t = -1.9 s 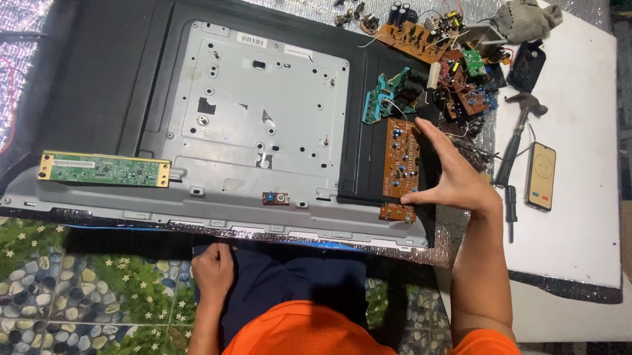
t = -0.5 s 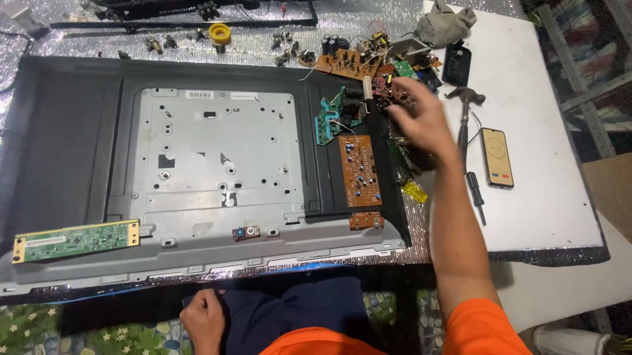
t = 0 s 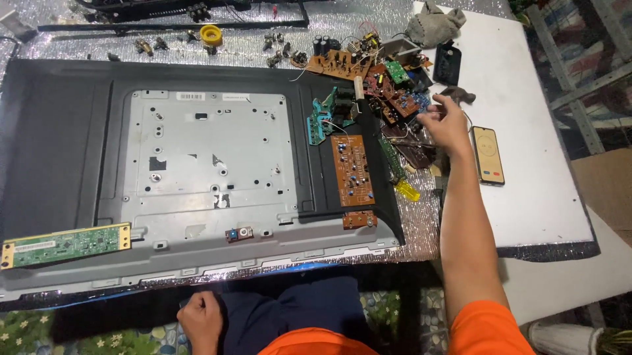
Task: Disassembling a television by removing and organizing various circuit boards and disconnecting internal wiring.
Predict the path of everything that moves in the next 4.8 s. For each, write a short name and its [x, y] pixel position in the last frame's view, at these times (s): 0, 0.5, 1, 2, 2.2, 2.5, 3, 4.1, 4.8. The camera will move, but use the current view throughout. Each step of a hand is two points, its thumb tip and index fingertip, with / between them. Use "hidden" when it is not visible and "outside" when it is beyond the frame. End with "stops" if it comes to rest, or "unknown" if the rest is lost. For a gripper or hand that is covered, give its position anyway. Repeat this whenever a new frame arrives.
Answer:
blue circuit board with wires: [423, 102] [425, 99] [448, 90] [488, 90] [508, 82] [428, 137] [312, 183] [308, 190] [307, 193]
right hand: [420, 118]/[433, 97] [438, 101]/[440, 95] [473, 92]/[477, 85] [505, 100]/[510, 95] [533, 95]/[538, 86] [451, 125]/[454, 110] [326, 161]/[323, 151] [317, 216]/[305, 167] [323, 208]/[318, 157]

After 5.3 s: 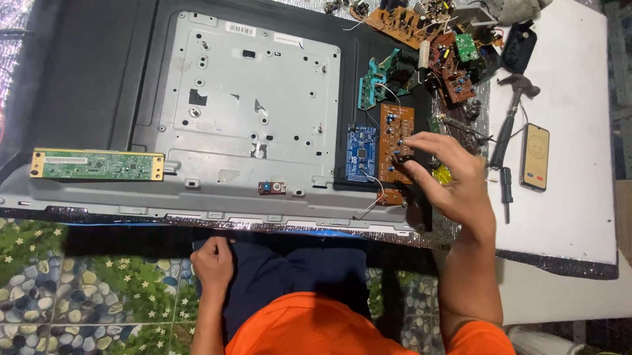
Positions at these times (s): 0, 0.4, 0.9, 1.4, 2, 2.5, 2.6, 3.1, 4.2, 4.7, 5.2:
left hand: [220, 239]/[230, 240] [220, 239]/[230, 239] [221, 238]/[230, 240] [221, 239]/[229, 240] [221, 240]/[231, 241] [217, 237]/[226, 259] [216, 236]/[225, 270] stops
right hand: [408, 167]/[407, 143] [394, 137]/[392, 120] [380, 121]/[381, 107] [377, 122]/[376, 103] [377, 121]/[378, 105] [400, 170]/[402, 166] [390, 197]/[397, 198] [386, 196]/[386, 198] [382, 209]/[387, 187] [384, 209]/[384, 195] [381, 205]/[383, 198]

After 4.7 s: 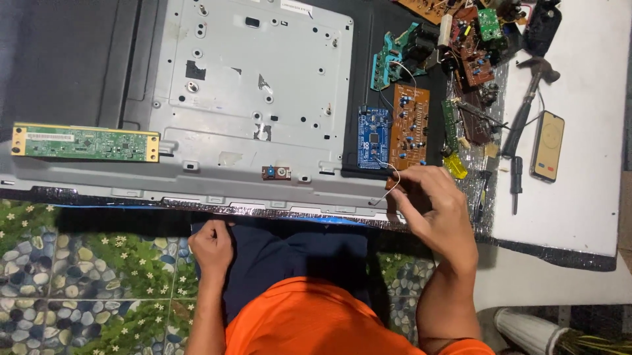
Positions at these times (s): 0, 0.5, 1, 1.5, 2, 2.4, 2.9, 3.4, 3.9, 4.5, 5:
small brown circuit board: [397, 183] [396, 184] [399, 171] [397, 173] hidden hidden hidden [408, 175] stops
left hand: [214, 214]/[223, 246] [213, 216]/[224, 246] [212, 215]/[220, 247] [212, 215]/[219, 249] [212, 214]/[220, 248] [213, 216]/[222, 245] [213, 216]/[220, 245] [218, 218]/[228, 218] stops
right hand: [393, 192]/[394, 177] [391, 188]/[393, 181] [410, 156]/[405, 152] [408, 148]/[403, 140] [392, 169]/[396, 144] [368, 172]/[376, 134] [362, 173]/[372, 130] [389, 89]/[411, 28] [388, 93]/[397, 24] [385, 98]/[392, 27] [384, 99]/[396, 22]

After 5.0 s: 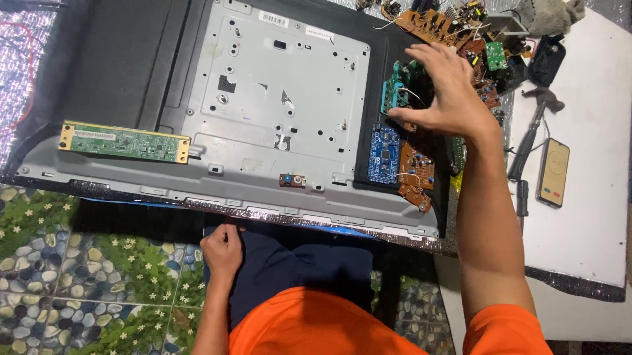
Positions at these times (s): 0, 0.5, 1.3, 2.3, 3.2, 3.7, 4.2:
teal circuit board assembly: [401, 88] [411, 69] stops
power board with metal heatsinks and green underside: [506, 26] [506, 26] [506, 26] [506, 26] outside outside outside
small tan circuit board with yellow transformer: [471, 13] [471, 13] [471, 13] [471, 13] [471, 13] outside outside
left hand: [231, 225]/[239, 228] [231, 227]/[239, 230] [230, 224]/[239, 224] [222, 217]/[232, 220] [4, 192]/outside [40, 137]/[10, 111] outside
right hand: [394, 121]/[407, 54] [374, 186]/[379, 120] [380, 192]/[388, 120] [492, 60]/[511, 40] [543, 17]/[549, 3] outside outside

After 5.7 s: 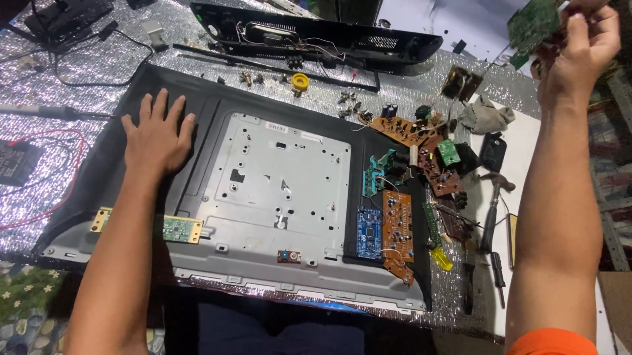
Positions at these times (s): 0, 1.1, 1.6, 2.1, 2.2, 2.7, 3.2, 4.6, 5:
power board with metal heatsinks and green underside: [536, 27] hidden hidden hidden [333, 14] [291, 16] [299, 41] [324, 131] [310, 122]
small tan circuit board with yellow transformer: [461, 84] hidden hidden [300, 101] [282, 106] [230, 127] [231, 132] [237, 176] [245, 183]
left hand: [189, 118]/[178, 99] [187, 120]/[174, 101] [209, 124]/[177, 89] [307, 106]/[280, 69] [288, 111]/[268, 82] [230, 134]/[202, 116] [221, 137]/[233, 119] [209, 178]/[204, 154] [237, 185]/[235, 175]

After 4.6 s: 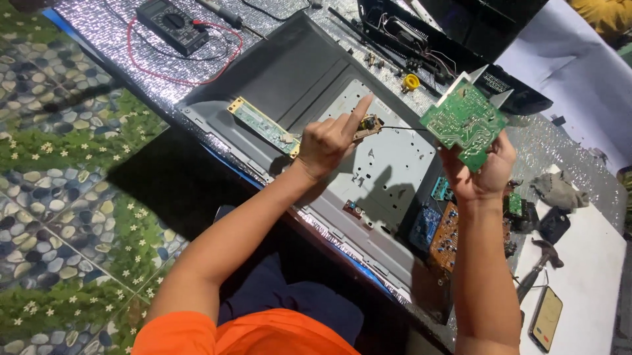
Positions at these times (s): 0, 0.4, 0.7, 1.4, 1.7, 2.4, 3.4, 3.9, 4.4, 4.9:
power board with metal heatsinks and green underside: [464, 120] [442, 114] [408, 130] [358, 112] [349, 107] [350, 106] [350, 107] [337, 80] [338, 78] [353, 70]
small tan circuit board with yellow transformer: [363, 128] [361, 138] [365, 143] [359, 149] [353, 143] [356, 142] [360, 146] [356, 105] [351, 103] [339, 82]
left hand: [348, 118]/[368, 94] [361, 135]/[366, 126] [365, 137]/[369, 130] [356, 149]/[365, 136] [356, 142]/[358, 131] [353, 137]/[359, 132] [359, 143]/[362, 136] [344, 107]/[348, 104] [340, 108]/[342, 95] [335, 75]/[333, 62]
right hand: [491, 117]/[478, 106] [474, 117]/[457, 110] [424, 114]/[432, 127] [369, 86]/[376, 96] [356, 74]/[362, 87] [375, 111]/[373, 88] [361, 108]/[375, 93] [351, 86]/[363, 73] [352, 85]/[365, 73] [333, 126]/[340, 100]

